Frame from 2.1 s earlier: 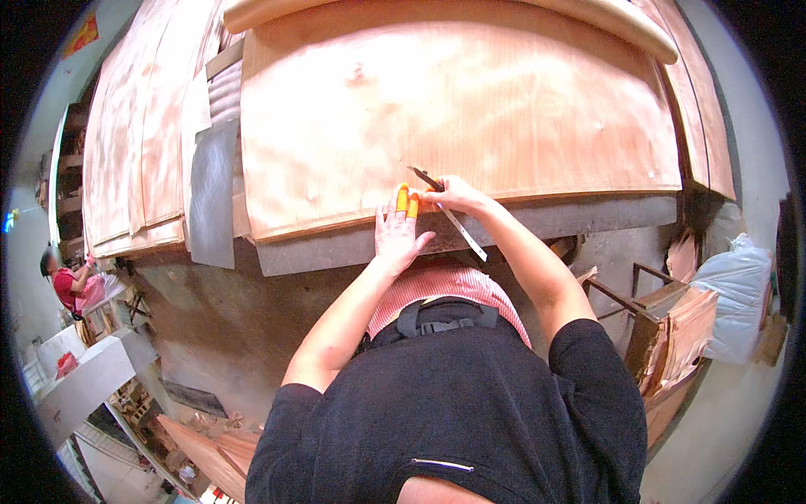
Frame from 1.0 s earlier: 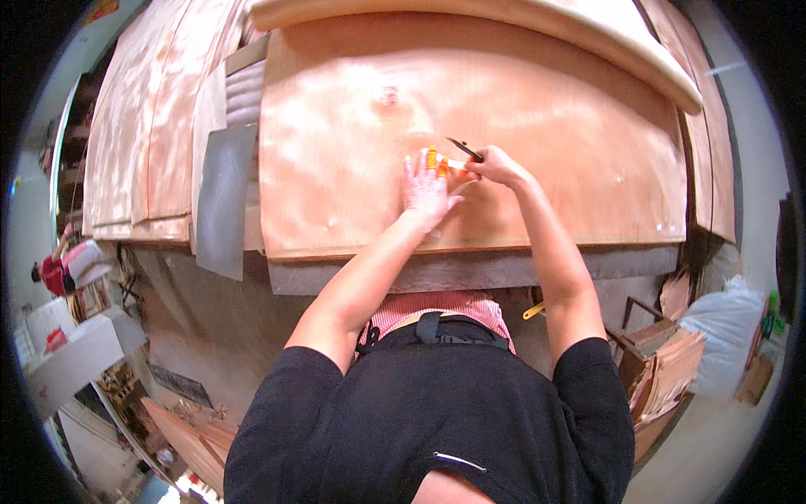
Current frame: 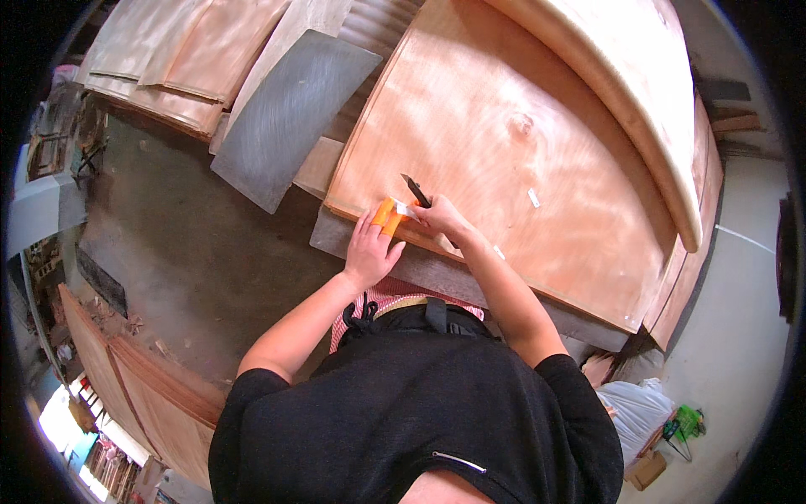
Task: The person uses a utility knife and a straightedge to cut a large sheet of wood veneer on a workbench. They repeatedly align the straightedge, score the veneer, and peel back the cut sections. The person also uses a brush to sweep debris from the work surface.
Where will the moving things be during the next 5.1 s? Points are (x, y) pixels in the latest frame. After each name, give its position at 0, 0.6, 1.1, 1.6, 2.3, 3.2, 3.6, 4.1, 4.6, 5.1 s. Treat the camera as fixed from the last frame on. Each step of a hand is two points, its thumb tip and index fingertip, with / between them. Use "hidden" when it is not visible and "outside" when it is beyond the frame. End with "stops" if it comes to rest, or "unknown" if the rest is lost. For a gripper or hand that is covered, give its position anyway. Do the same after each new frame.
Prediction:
black utility knife: (418, 194) (425, 193) (453, 170) (510, 202) (537, 226) (524, 227) (523, 250) (524, 273) (532, 313) (550, 337)
white tape strip: (405, 210) (417, 214) (431, 176) (487, 203) (530, 212) (517, 207) (515, 229) (517, 251) (516, 302) (534, 331)
large wood veneer sheet: hidden hidden (632, 34) (632, 34) (634, 41) (617, 48) (616, 62) (561, 110) (522, 140) (527, 153)
left hand: (402, 247)/(395, 218) (407, 253)/(401, 208) (421, 206)/(414, 182) (456, 215)/(457, 210) (494, 7)/outside outside outside (322, 49)/(372, 72) (383, 186)/(375, 165) (476, 264)/(490, 226)
right hand: (408, 209)/(412, 216) (433, 202)/(436, 203) (436, 178)/(434, 183) (513, 184)/(499, 182) (530, 224)/(518, 211) (518, 221)/(505, 208) (516, 242)/(504, 228) (518, 266)/(505, 251) (518, 317)/(506, 303) (536, 344)/(529, 333)

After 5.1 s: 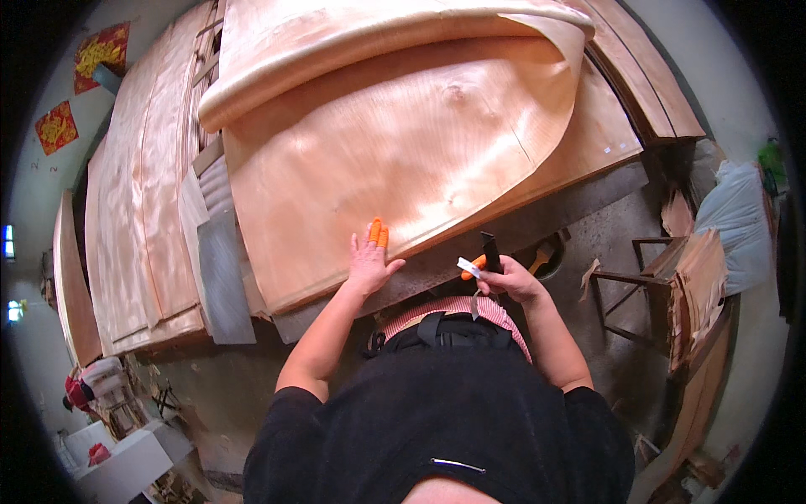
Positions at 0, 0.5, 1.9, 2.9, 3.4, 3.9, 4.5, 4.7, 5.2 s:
black utility knife: (492, 257) (501, 197) (439, 178) (355, 107) (355, 109) (356, 110) (425, 75) (482, 148) (463, 227)
white tape strip: (469, 267) (483, 215) (436, 191) (342, 122) (345, 124) (351, 123) (411, 83) (462, 140) (445, 236)
large wood veneer sheet: (390, 145) hidden (406, 157) stops
right hand: (481, 276)/(469, 273) (492, 216)/(492, 221) (447, 187)/(451, 187) (352, 119)/(355, 122) (354, 123)/(359, 123) (359, 120)/(364, 119) (417, 83)/(420, 85) (467, 144)/(466, 151) (454, 237)/(457, 238)

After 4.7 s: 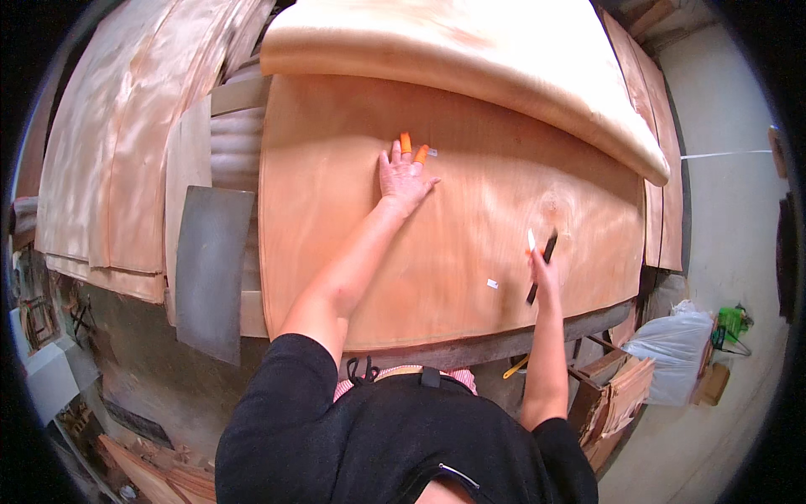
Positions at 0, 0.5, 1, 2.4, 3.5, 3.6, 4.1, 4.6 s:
black utility knife: (545, 261) (493, 319) hidden (454, 461) (462, 444) stops
white tape strip: (531, 241) (473, 319) (437, 382) (449, 465) (461, 449) stops
left hand: (435, 180)/(424, 147) (370, 353)/(350, 333) (401, 437)/(388, 426) (424, 467)/(421, 468) (438, 461)/(434, 460) stops
right hand: (535, 249)/(529, 252) (481, 325)/(481, 323) (446, 381)/(446, 381) (457, 463)/(455, 458) (468, 449)/(468, 442) (468, 449)/(468, 441) (467, 454)/(466, 447) (471, 453)/(470, 447)

